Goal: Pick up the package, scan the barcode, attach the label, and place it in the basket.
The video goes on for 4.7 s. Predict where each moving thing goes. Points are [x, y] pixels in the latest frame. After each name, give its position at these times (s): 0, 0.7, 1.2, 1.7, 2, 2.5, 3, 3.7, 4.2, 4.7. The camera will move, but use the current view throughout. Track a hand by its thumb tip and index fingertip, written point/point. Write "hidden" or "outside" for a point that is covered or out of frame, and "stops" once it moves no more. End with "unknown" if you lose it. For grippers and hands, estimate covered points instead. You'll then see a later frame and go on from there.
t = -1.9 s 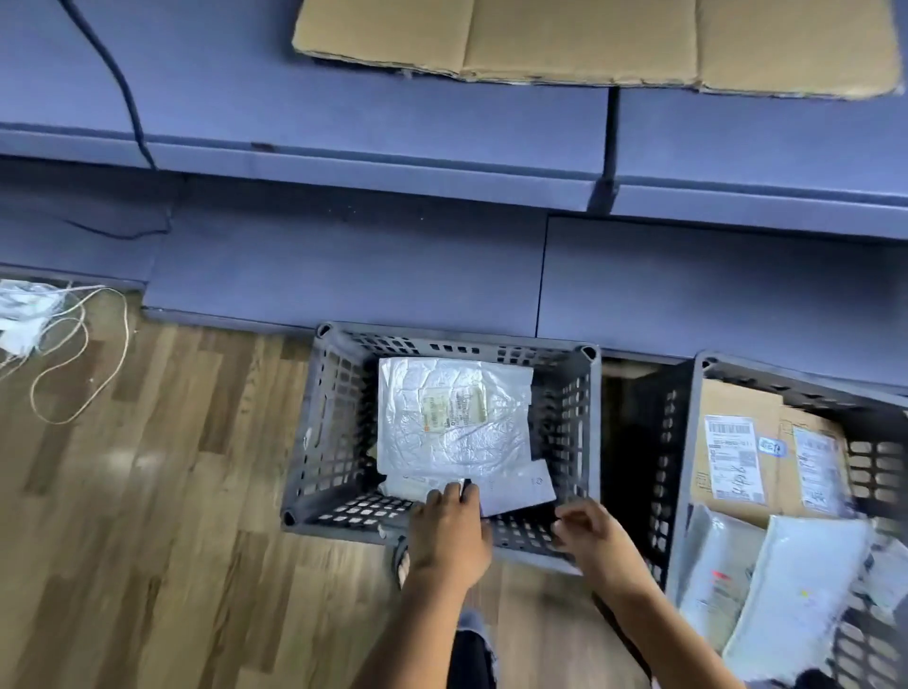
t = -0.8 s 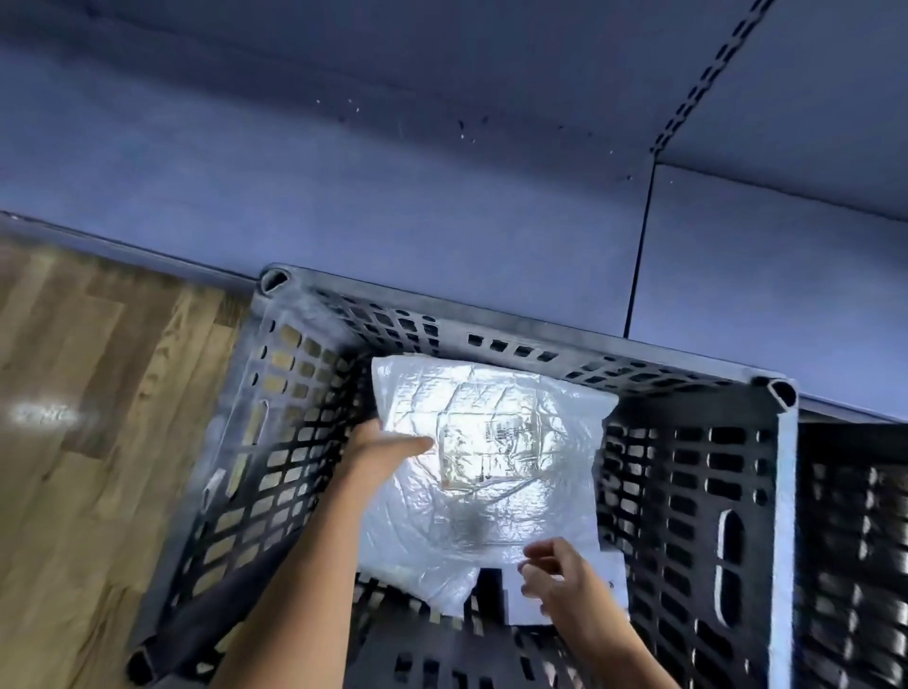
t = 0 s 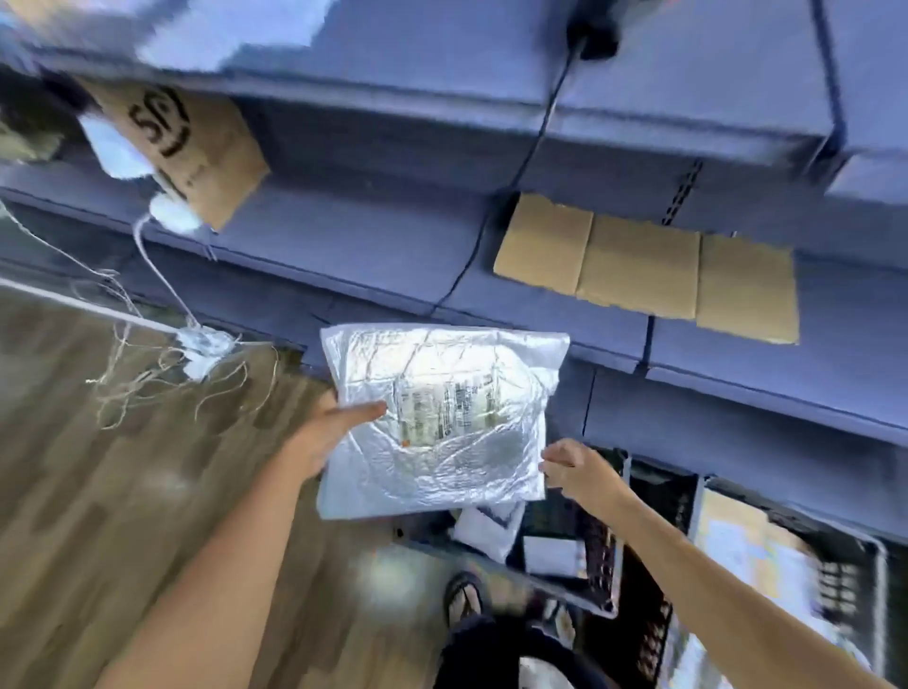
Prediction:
white padded mailer: [440, 419] [223, 79] outside outside outside outside outside outside outside outside
black and orange barcode scanner: [599, 26] [599, 26] [599, 26] [599, 26] [599, 26] [599, 26] [599, 26] outside outside outside
left hand: [403, 391]/[376, 386] outside/[31, 6] outside outside outside outside outside outside outside outside
right hand: [538, 461]/[539, 457] [422, 274]/[411, 276] [387, 115]/[384, 112] outside outside outside outside outside outside outside

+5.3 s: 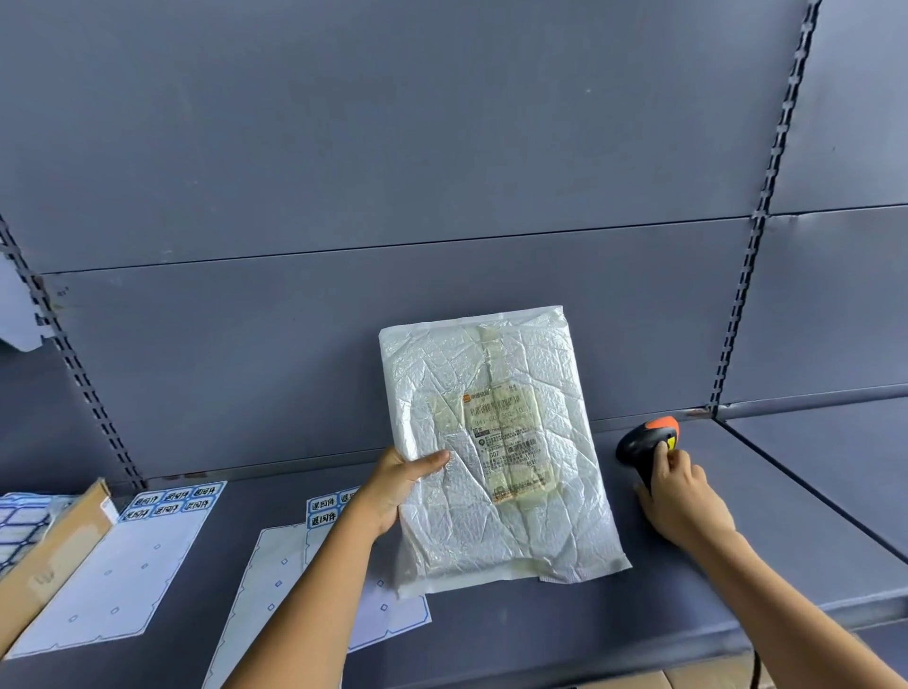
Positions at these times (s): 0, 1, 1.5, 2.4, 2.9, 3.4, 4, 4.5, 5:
white padded mailer: [498, 450] [532, 553] [537, 548] stops
black and orange barcode scanner: [651, 457] [662, 474] stops
left hand: [450, 456]/[451, 463] [341, 491]/[350, 492] [371, 511]/[365, 502] [360, 506]/[354, 525] [360, 510]/[363, 514] [357, 520]/[363, 514] [359, 516]/[360, 521] [353, 501]/[349, 511] [339, 495]/[340, 505]
right hand: [635, 479]/[667, 440] [579, 513]/[597, 517] [392, 509]/[376, 494] [390, 528]/[375, 528] [394, 523]/[368, 503] stops

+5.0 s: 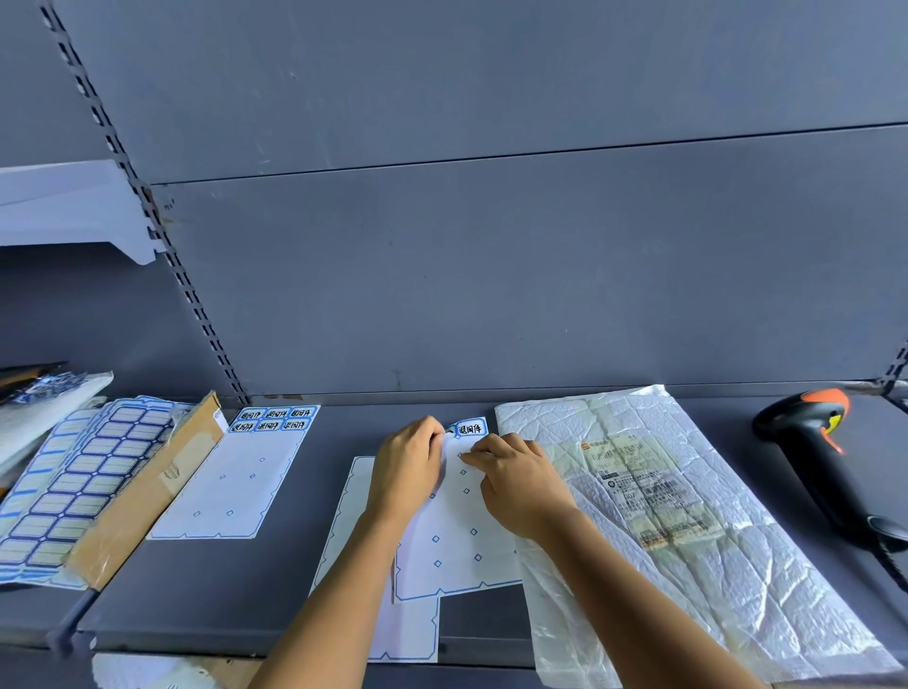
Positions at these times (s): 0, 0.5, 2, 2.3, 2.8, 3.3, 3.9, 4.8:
white padded mailer: [660, 521] [660, 521] [660, 521] [660, 521] [660, 521] [668, 534] [842, 588] hidden
small blue-bordered label sticker: [441, 442] [456, 434] [660, 430] [670, 432] [667, 433] [674, 426] [856, 418] hidden
left hand: [430, 433]/[430, 443] [435, 431]/[435, 433] [559, 426]/[565, 435] [662, 463]/[657, 457] [670, 461]/[676, 424] [631, 438]/[623, 440] [575, 433]/[581, 418] outside
right hand: [486, 467]/[458, 442] [478, 452]/[469, 455] [690, 433]/[680, 442] [688, 434]/[691, 444] [720, 448]/[716, 437] [708, 504]/[722, 491] [888, 542]/[874, 487] unknown

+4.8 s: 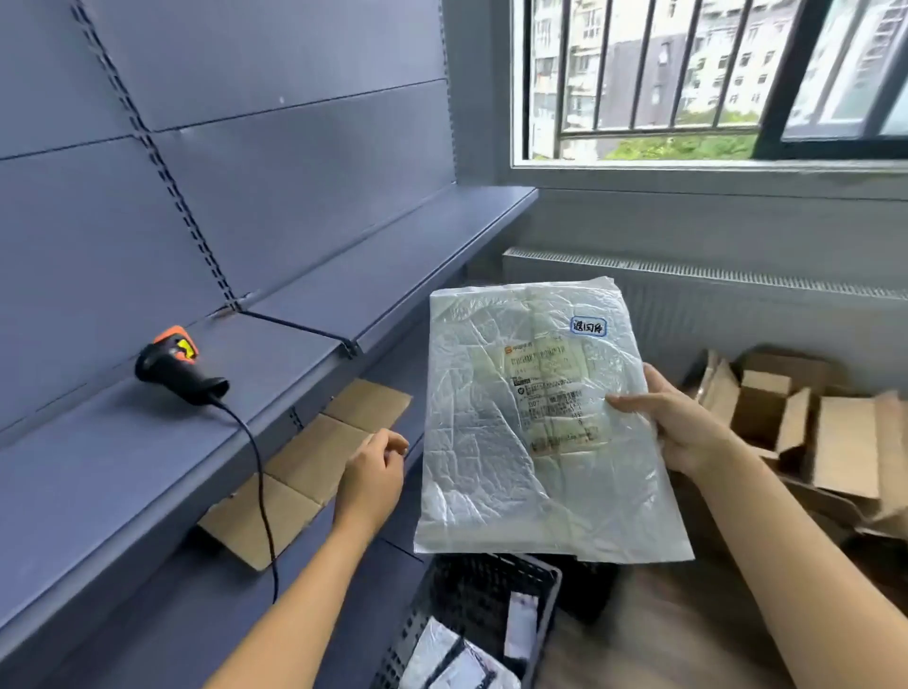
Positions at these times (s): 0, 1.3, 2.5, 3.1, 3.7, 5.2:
white padded mailer: [543, 422] [784, 411] [566, 429] [578, 492] [575, 495] [579, 485]
small blue-bordered label sticker: [587, 327] [831, 330] [556, 371] [566, 447] [569, 452] [563, 431]
left hand: [386, 451]/[403, 449] [697, 398]/[706, 416] [584, 429]/[556, 447] [589, 503]/[570, 517] [596, 502]/[580, 486] [477, 669]/[465, 661]
right hand: [605, 407]/[599, 368] [854, 388]/[835, 367] [617, 379]/[618, 370] [616, 472]/[610, 473] [600, 494]/[584, 492] [535, 563]/[526, 568]

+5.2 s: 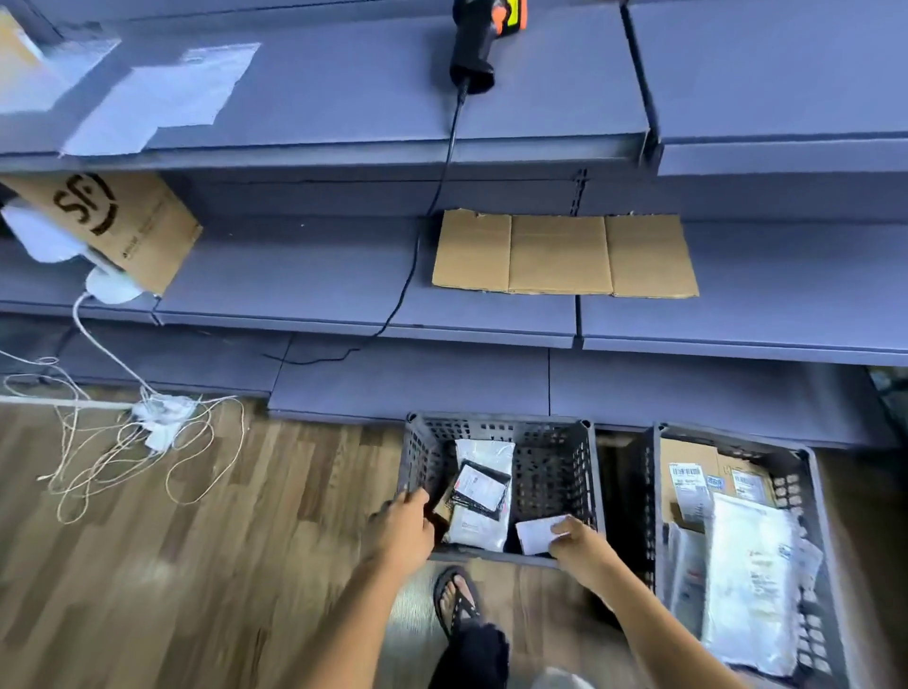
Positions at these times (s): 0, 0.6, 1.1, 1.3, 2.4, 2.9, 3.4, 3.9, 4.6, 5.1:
black and orange barcode scanner: [480, 31] [480, 31] [480, 31] [480, 31] [480, 31] [480, 31] [480, 31] [483, 15] outside outside
small black bubble mailer: [480, 489] [480, 489] [476, 488] [475, 491] [323, 223] [359, 43] outside [345, 2] outside outside
left hand: [423, 516]/[430, 500] [444, 501]/[440, 492] [452, 515]/[452, 508] [448, 519]/[447, 513] [284, 320]/[300, 313] [282, 114]/[313, 144] [311, 40]/[319, 43] [320, 44]/[320, 59] [329, 31]/[323, 44] [327, 29]/[324, 45]
right hand: [557, 550]/[553, 538] [493, 500]/[510, 483] [476, 498]/[494, 461] [479, 492]/[492, 474] [364, 246]/[357, 220] [392, 68]/[392, 41] [348, 7]/outside [464, 58]/[496, 31] outside outside

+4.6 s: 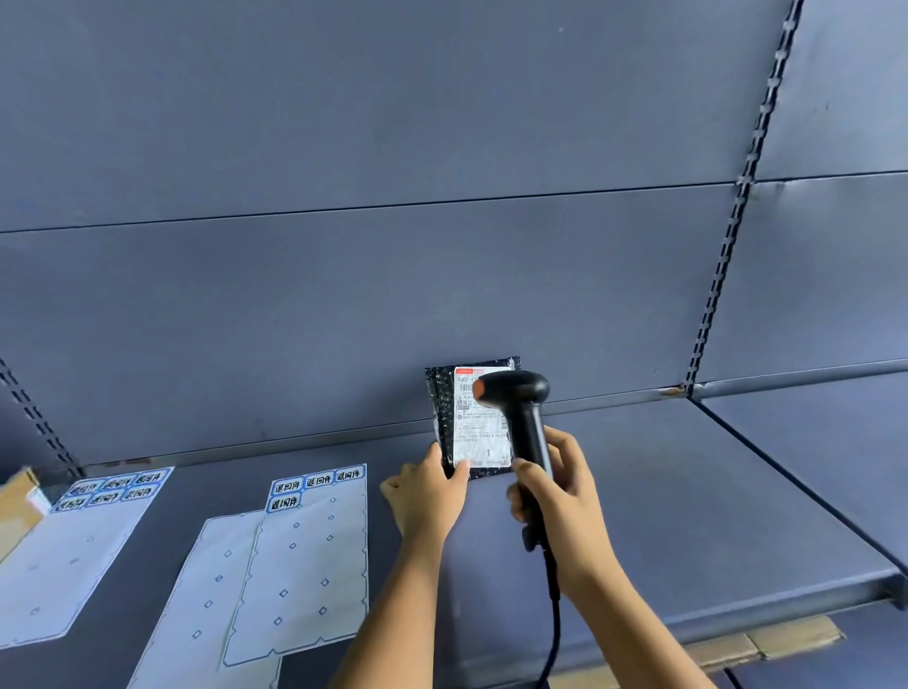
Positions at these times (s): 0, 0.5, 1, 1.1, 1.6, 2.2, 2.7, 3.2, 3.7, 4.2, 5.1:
black and orange barcode scanner: [524, 433] [537, 431] [614, 429] [609, 429] [615, 447] stops
small black bubble mailer: [477, 418] [477, 419] [480, 418] [480, 417] [493, 430] [512, 501] stops
white label backing sheet with a few stickers: [305, 560] [305, 560] [305, 560] [305, 560] [305, 560] [305, 560] [328, 559] [315, 568] stops
left hand: [458, 456]/[441, 462] [457, 455]/[443, 463] [457, 455]/[445, 461] [457, 455]/[445, 463] [475, 475]/[478, 465] [380, 526]/[387, 532] [328, 530]/[308, 500] [306, 523]/[297, 486] [314, 509]/[309, 509] [311, 504]/[311, 490] [296, 504]/[299, 516]
right hand: [515, 465]/[518, 441] [528, 460]/[533, 435] [614, 457]/[624, 430] [603, 470]/[623, 435] [536, 457]/[536, 429] [570, 502]/[564, 463] [371, 525]/[360, 484] [323, 558]/[321, 509] [323, 548]/[332, 532] [322, 542]/[326, 524] [324, 542]/[325, 527]

